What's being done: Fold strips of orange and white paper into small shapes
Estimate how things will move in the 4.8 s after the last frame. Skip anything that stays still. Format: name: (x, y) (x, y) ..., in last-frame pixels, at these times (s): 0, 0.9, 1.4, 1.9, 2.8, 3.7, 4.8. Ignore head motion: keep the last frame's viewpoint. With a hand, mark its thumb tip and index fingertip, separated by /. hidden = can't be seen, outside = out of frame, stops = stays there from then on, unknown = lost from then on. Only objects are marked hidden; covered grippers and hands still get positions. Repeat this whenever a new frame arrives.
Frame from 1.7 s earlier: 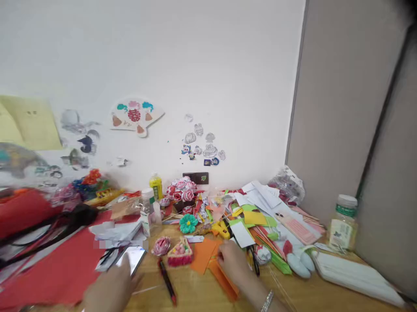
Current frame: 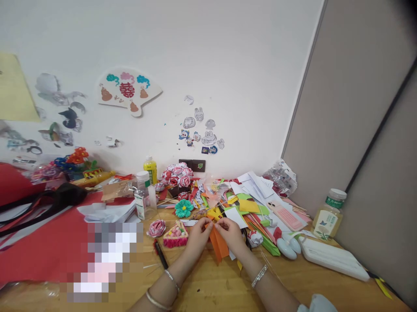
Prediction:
orange paper strip: (218, 244) (218, 241) (212, 217) (209, 214) (212, 216) (216, 212) (217, 214)
left hand: (213, 224)/(215, 226) (214, 225)/(214, 229) (201, 215)/(200, 222) (206, 221)/(202, 226) (208, 221)/(203, 228) (212, 224)/(210, 230) (215, 228)/(210, 237)
right hand: (216, 224)/(215, 227) (219, 225)/(215, 225) (211, 234)/(203, 224) (205, 234)/(204, 230) (209, 238)/(205, 229) (214, 225)/(213, 223) (216, 226)/(215, 222)

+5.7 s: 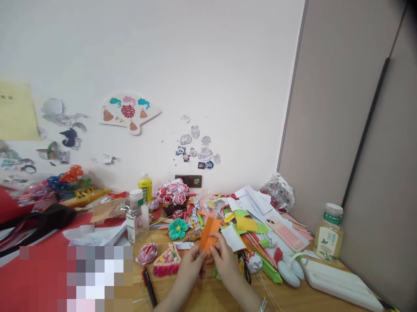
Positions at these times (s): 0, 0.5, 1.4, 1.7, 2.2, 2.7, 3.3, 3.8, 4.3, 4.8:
orange paper strip: (210, 236) (208, 234) (207, 265) (207, 263) (205, 261) (208, 261) (209, 261) (210, 263) (210, 262) (202, 236)
left hand: (210, 248)/(206, 257) (209, 248)/(206, 256) (208, 249)/(206, 253) (205, 243)/(205, 255) (205, 243)/(204, 252) (208, 246)/(206, 256) (206, 247)/(206, 257) (207, 248)/(205, 259) (206, 251)/(208, 258) (198, 240)/(196, 244)
right hand: (212, 247)/(210, 236) (210, 247)/(210, 235) (210, 248)/(208, 247) (211, 250)/(203, 245) (213, 254)/(202, 244) (210, 247)/(206, 247) (209, 249)/(206, 248) (210, 249)/(206, 251) (212, 249)/(208, 255) (207, 256)/(200, 249)

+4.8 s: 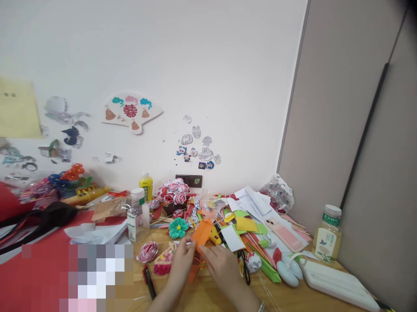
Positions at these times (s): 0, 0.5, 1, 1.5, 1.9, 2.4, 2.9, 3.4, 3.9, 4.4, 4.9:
orange paper strip: (202, 235) (206, 236) (211, 236) (210, 239) (209, 238) (211, 245) (210, 243) (209, 246) (209, 249) (209, 251) (208, 252)
left hand: (199, 240)/(196, 243) (205, 247)/(200, 245) (211, 251)/(206, 248) (211, 252)/(208, 249) (208, 249)/(205, 248) (203, 245)/(204, 244) (203, 241)/(203, 238) (201, 242)/(201, 239) (205, 241)/(202, 246) (208, 247)/(205, 247) (207, 246)/(204, 248)
right hand: (208, 255)/(201, 248) (210, 250)/(206, 250) (212, 248)/(210, 243) (212, 250)/(210, 239) (216, 243)/(213, 234) (221, 234)/(217, 238) (219, 239)/(216, 235) (219, 240)/(217, 239) (218, 242)/(213, 239) (214, 244)/(213, 244) (214, 245)/(214, 246)

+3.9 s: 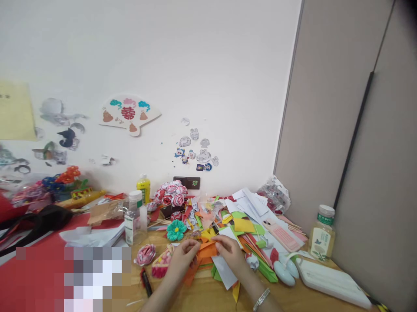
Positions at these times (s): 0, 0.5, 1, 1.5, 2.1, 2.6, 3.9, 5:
orange paper strip: (207, 250) (207, 253) (207, 254) (207, 258) (208, 260) (209, 260) (209, 257) (210, 262)
left hand: (203, 243)/(201, 248) (206, 248)/(203, 249) (205, 247)/(202, 250) (209, 253)/(209, 251) (206, 255)/(211, 255) (210, 256)/(212, 257) (205, 252)/(204, 260) (206, 259)/(203, 266)
right hand: (217, 243)/(211, 241) (212, 246)/(211, 246) (212, 246)/(212, 248) (210, 251)/(208, 253) (210, 253)/(208, 256) (210, 254)/(209, 257) (216, 251)/(213, 249) (215, 249)/(209, 241)

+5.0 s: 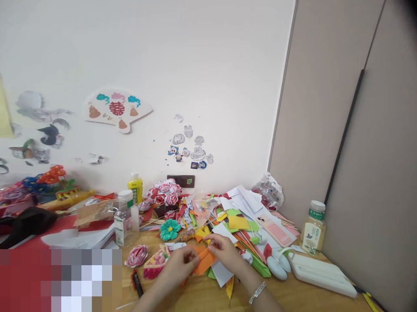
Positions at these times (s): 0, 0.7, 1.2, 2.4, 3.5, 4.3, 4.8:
orange paper strip: (204, 260) (195, 241) (196, 241) (201, 244) stops
left hand: (200, 257)/(197, 264) (197, 245)/(194, 248) (196, 241)/(192, 237) (194, 243)/(196, 237) (196, 242)/(201, 240) (196, 240)/(198, 239) (196, 244)/(200, 235)
right hand: (210, 247)/(204, 239) (206, 244)/(204, 232) (201, 248)/(199, 250) (210, 241)/(205, 238) (207, 242)/(200, 240) (204, 247)/(199, 239) (208, 242)/(201, 237)

